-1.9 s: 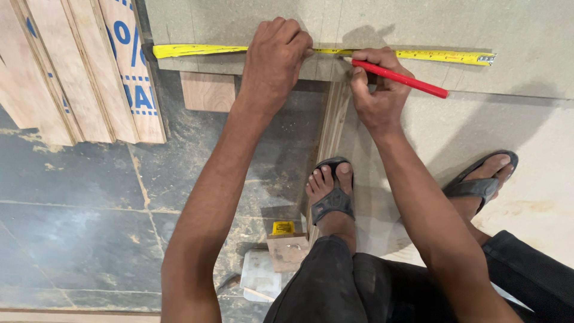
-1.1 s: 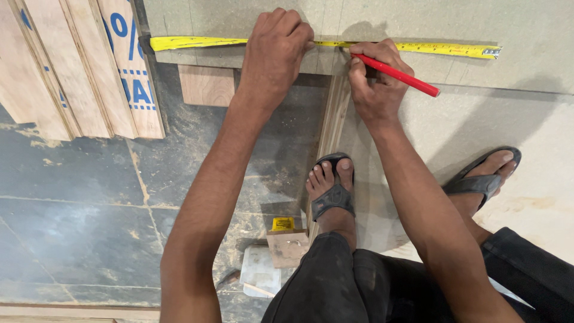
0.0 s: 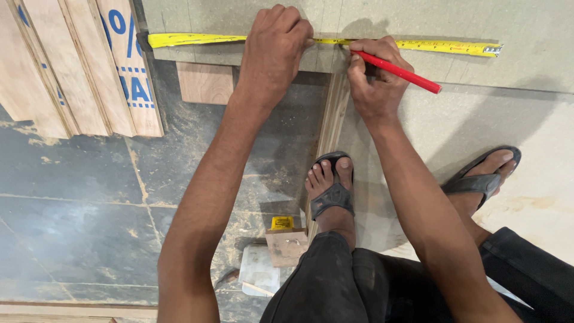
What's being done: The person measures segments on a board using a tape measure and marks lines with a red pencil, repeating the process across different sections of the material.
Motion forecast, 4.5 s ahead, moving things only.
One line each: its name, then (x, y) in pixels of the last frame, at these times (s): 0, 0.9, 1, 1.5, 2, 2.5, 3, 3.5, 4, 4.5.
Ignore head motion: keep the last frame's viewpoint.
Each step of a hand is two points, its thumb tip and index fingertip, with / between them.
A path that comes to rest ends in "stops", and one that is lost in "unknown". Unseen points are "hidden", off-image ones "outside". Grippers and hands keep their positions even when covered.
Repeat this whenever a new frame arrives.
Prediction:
yellow tape measure with orange and black case: (323, 40) (322, 41) (322, 41) (324, 40) (321, 41) (310, 42) (281, 27) outside outside outside
red pencil: (393, 69) (393, 69) (395, 67) (379, 54) (373, 62) (374, 61) (387, 52) outside outside outside
left hand: (314, 41)/(308, 35) (312, 41)/(307, 37) (311, 39)/(307, 35) (314, 38)/(308, 33) (305, 42)/(304, 38) (143, 62)/(132, 13) (101, 68)/(83, 27) outside outside outside
right hand: (356, 55)/(355, 48) (356, 55)/(354, 48) (356, 57)/(353, 51) (362, 40)/(363, 30) (359, 47)/(357, 39) (357, 48)/(359, 38) (379, 33)/(374, 21) outside outside outside

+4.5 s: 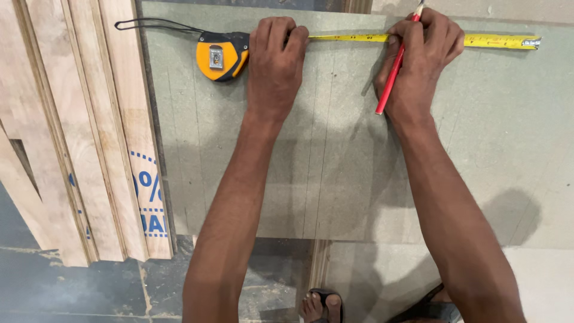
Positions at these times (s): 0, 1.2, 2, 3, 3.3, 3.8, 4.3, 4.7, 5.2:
red pencil: (398, 59) (398, 64) (409, 51) (402, 50) (404, 49) (405, 48) (404, 51) (402, 52) (357, 142)
right hand: (400, 44)/(392, 37) (398, 44)/(392, 34) (367, 44)/(363, 38) (361, 45)/(357, 37) (362, 47)/(356, 42) (363, 47)/(357, 44) (363, 46)/(356, 39) (361, 44)/(357, 37) (339, 119)/(329, 109)

